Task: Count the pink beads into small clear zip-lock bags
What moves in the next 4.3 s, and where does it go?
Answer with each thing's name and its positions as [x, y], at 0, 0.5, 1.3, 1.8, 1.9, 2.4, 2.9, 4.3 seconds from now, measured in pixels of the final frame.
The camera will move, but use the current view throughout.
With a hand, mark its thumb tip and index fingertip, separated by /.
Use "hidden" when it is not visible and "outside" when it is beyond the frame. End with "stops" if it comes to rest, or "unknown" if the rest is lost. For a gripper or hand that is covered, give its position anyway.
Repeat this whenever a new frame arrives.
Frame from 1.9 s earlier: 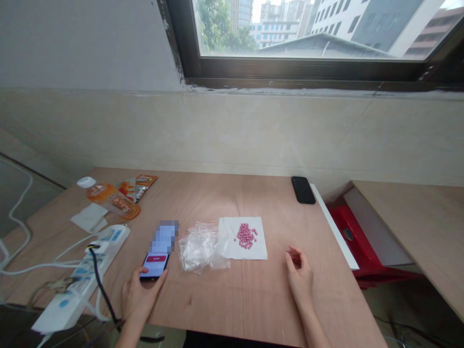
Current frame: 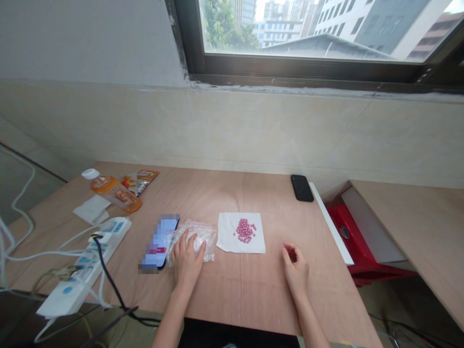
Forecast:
small clear zip-lock bag: hidden hidden [218, 236] [223, 235] [223, 235] [237, 242] stops
left hand: [202, 244]/[197, 235] [203, 241]/[202, 242] [226, 242]/[217, 225] [230, 237]/[219, 224] [229, 236]/[219, 224] [242, 250]/[239, 230] stops
right hand: [284, 249]/[283, 247] [285, 249]/[285, 245] [257, 236]/[254, 235] [256, 236]/[254, 236] [256, 237]/[255, 236] [246, 237]/[243, 236] [257, 229]/[257, 228] [257, 233]/[256, 232]

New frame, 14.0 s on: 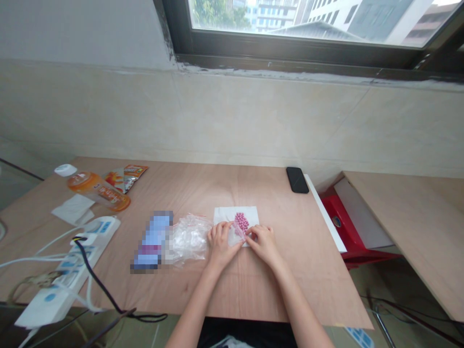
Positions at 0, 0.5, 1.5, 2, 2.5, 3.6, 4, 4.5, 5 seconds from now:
right hand: [247, 238]/[246, 237] [248, 230]/[247, 231] [243, 227]/[245, 229] [244, 227]/[245, 230] [243, 227]/[244, 229] [242, 226]/[243, 226] [242, 226]/[243, 226] [242, 231]/[241, 232] [242, 234]/[241, 234]

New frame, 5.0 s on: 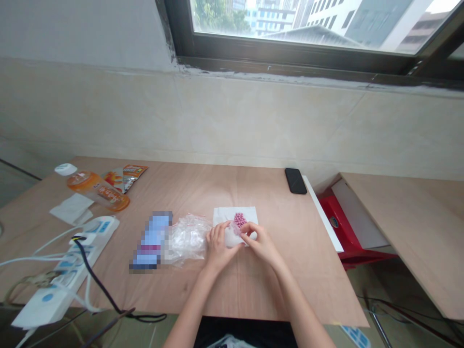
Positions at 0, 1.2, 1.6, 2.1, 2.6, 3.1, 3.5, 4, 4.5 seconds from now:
small clear zip-lock bag: [233, 235] [241, 255] [241, 262] [241, 266] [242, 264] [242, 261] [225, 223] [222, 196] [222, 196]
left hand: [239, 241]/[231, 223] [234, 239]/[234, 243] [240, 245]/[243, 249] [240, 251]/[241, 254] [237, 247]/[238, 254] [233, 247]/[235, 254] [218, 213]/[219, 217] [215, 189]/[217, 188] [200, 218]/[198, 211]
right hand: [242, 234]/[240, 234] [250, 236]/[247, 230] [246, 244]/[242, 235] [247, 250]/[239, 240] [249, 247]/[247, 249] [248, 245]/[249, 245] [261, 233]/[259, 235] [257, 234]/[256, 237] [258, 234]/[256, 237]

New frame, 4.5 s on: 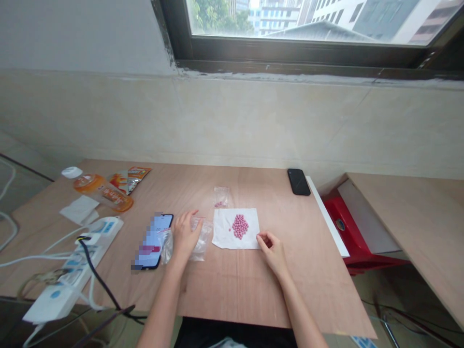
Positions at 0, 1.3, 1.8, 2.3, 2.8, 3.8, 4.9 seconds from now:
small clear zip-lock bag: hidden [227, 244] [224, 254] [218, 248] [219, 249] [225, 240] [232, 239]
left hand: [200, 219]/[198, 212] [222, 258]/[226, 260] [228, 264]/[226, 235] [226, 253]/[219, 233] [231, 256]/[218, 234] [233, 242]/[222, 229] [242, 244]/[231, 227]
right hand: [258, 237]/[256, 240] [238, 238]/[242, 248] [231, 252]/[233, 256] [234, 237]/[231, 231] [234, 231]/[231, 231] [233, 231]/[231, 232] [245, 236]/[244, 234]

